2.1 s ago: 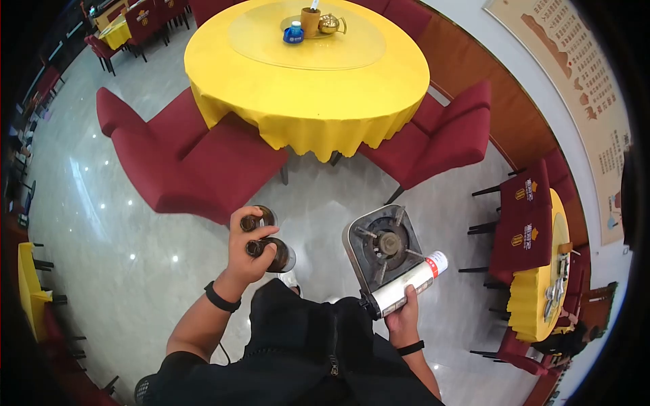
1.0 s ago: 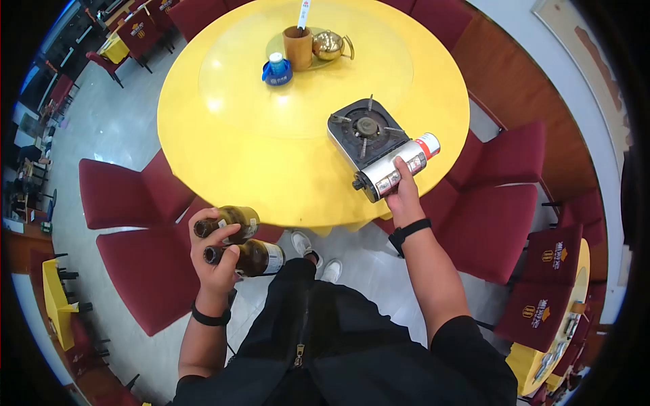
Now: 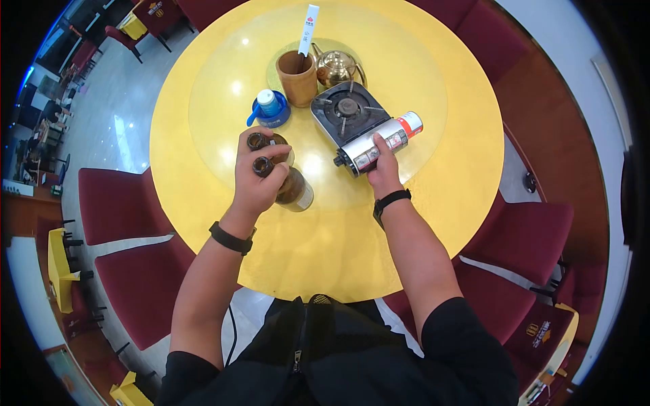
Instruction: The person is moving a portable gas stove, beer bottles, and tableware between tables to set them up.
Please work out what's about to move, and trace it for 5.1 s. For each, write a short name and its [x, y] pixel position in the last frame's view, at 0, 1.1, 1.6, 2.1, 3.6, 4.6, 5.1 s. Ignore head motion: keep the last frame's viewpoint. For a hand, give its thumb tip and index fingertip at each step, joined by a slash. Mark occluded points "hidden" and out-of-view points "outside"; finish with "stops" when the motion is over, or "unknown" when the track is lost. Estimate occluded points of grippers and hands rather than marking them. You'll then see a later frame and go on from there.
brown beer bottle: [273, 148] [305, 173] [307, 137] [305, 123] [302, 122] [300, 136] [299, 134]
brown beer bottle: [289, 187] [342, 213] [331, 173] [323, 155] [314, 163] [322, 168] [322, 164]
left hand: [282, 166]/[288, 151] [321, 191]/[325, 177] [324, 150]/[327, 139] [320, 130]/[323, 120] [316, 155]/[316, 120] [303, 115]/[296, 109] [301, 117]/[293, 102]
right hand: [376, 134]/[375, 133] [372, 134]/[373, 134] [379, 134]/[376, 135] [383, 147]/[387, 154] [303, 150]/[316, 141] [321, 157]/[329, 140] [323, 150]/[326, 133]

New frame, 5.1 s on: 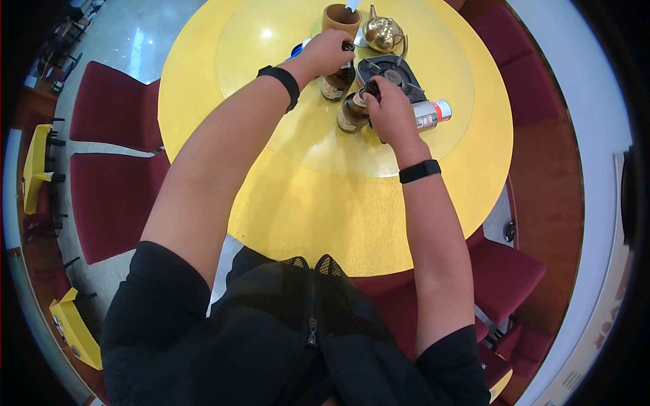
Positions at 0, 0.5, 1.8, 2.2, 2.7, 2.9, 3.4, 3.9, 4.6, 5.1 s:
brown beer bottle: [355, 110] [358, 108] [317, 321] hidden hidden hidden hidden hidden hidden hidden
left hand: [353, 57]/[349, 42] [346, 62]/[338, 43] [255, 389]/[260, 388] [258, 391]/[263, 388] [179, 405]/[181, 403] [224, 391]/[229, 390] [142, 395]/[146, 393] [174, 398]/[178, 396] [131, 397]/[134, 397] unknown
right hand: [367, 93]/[374, 79] [369, 93]/[374, 77] [221, 351]/[213, 341] [245, 278]/[244, 273] [160, 307]/[161, 300] [131, 318]/[134, 311] [113, 329]/[115, 322] [108, 325]/[110, 322] [78, 356]/[79, 353] [76, 314]/[76, 311]

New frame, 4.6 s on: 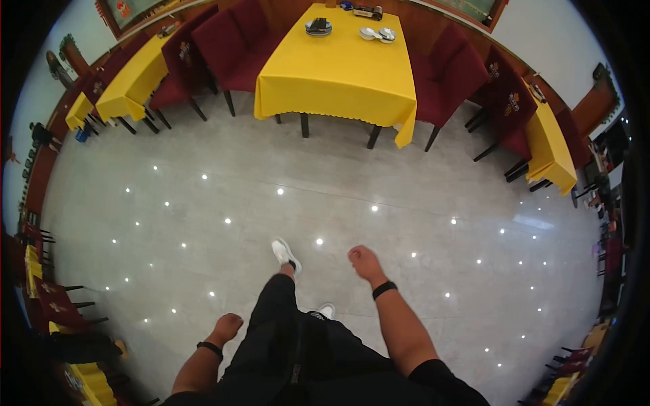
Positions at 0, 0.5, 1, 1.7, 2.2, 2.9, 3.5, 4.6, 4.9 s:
bundle of black chopsticks: [319, 24] [319, 24] [319, 24] [319, 24] [319, 24] [318, 30] [313, 37] [255, 100] [256, 116]
stack of blue-and-white plates: [319, 29] [319, 29] [319, 29] [319, 29] [319, 29] [316, 31] [312, 42] [254, 104] [253, 123]
left hand: [240, 323]/[239, 322] [239, 139]/[240, 147] unknown
right hand: [351, 255]/[353, 256] [395, 298]/[397, 300] unknown

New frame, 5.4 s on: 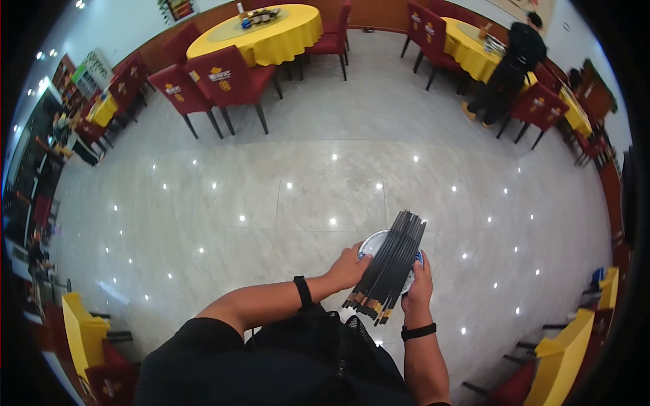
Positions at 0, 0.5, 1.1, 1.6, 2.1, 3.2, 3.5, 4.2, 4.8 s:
bundle of black chopsticks: [388, 267] [381, 262] [374, 261] [371, 263] [363, 263] [368, 239] [361, 244] [374, 260] [353, 252]
stack of blue-and-white plates: [389, 262] [381, 256] [374, 255] [365, 257] [359, 259] [362, 238] [357, 242] [351, 238] [359, 240]
left hand: [368, 256]/[365, 244] [363, 255]/[357, 243] [352, 259]/[343, 244] [341, 271]/[335, 256] [331, 267]/[323, 252] [350, 276]/[333, 265] [344, 270]/[330, 261] [384, 256]/[339, 263] [367, 246]/[325, 250]
right hand: [418, 262]/[418, 250] [407, 253]/[405, 242] [401, 249]/[396, 235] [395, 240]/[386, 223] [390, 242]/[380, 224] [374, 215]/[353, 202] [367, 213]/[351, 200] [361, 210]/[344, 197] [360, 213]/[346, 196]

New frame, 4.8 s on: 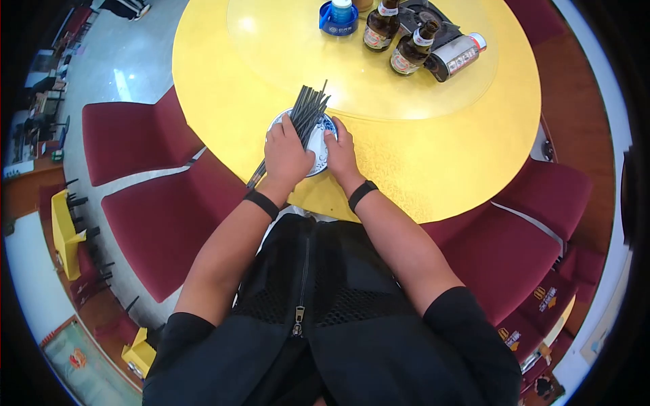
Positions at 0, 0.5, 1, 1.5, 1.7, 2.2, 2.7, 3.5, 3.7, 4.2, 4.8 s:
bundle of black chopsticks: [295, 132] [252, 121] [237, 142] [242, 148] [255, 153] [264, 146] [264, 146] [272, 160] [320, 152] [397, 136] [360, 134]
blue-and-white plate: hidden [303, 139] [307, 139] [309, 137] [312, 139] [337, 144] [489, 156] [516, 102] stops
blue-and-white plate: hidden hidden hidden hidden hidden [299, 136] [299, 136] [310, 140] [350, 143] [454, 158] [461, 162]
left hand: [306, 149]/[284, 117] [268, 132]/[263, 126] [253, 139]/[251, 142] [258, 149]/[252, 153] [270, 152]/[265, 159] [280, 149]/[273, 155] [279, 151]/[274, 151] [292, 158]/[285, 152] [339, 151]/[335, 147] [413, 154]/[406, 151] [382, 146]/[376, 146]
right hand: [327, 131]/[333, 119] [327, 130]/[333, 118] [332, 143]/[354, 133] [331, 142]/[346, 140] [334, 144]/[345, 142] [363, 157]/[363, 159] [494, 173]/[491, 174] [512, 120]/[504, 117] [468, 142]/[457, 140] [468, 180]/[462, 178] [462, 178]/[469, 177]

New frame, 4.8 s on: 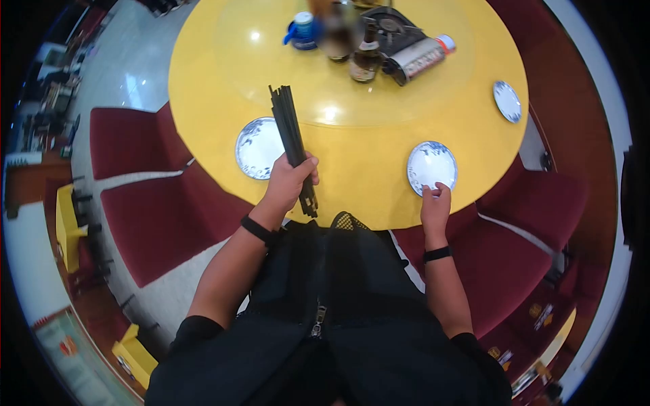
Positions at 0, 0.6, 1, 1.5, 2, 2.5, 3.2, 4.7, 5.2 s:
bundle of black chopsticks: [295, 149] [298, 153] [313, 151] [308, 150] [314, 149] [328, 142] [362, 123] [249, 167] [242, 171]
pair of black chopsticks: hidden hidden [334, 124] [509, 118] [504, 100] [505, 101] [508, 108] stops
left hand: [315, 159]/[311, 159] [310, 149]/[314, 146] [326, 145]/[327, 145] [320, 147]/[317, 147] [325, 149]/[323, 150] [340, 145]/[335, 144] [376, 125]/[376, 126] [259, 155]/[259, 159] [252, 160]/[253, 164]
right hand: [427, 186]/[438, 184] [326, 178]/[325, 188] [363, 171]/[358, 175] [508, 144]/[504, 147] [514, 124]/[516, 122] [519, 126]/[521, 126] [401, 166]/[395, 163] [440, 198]/[448, 200] [443, 196]/[449, 196]

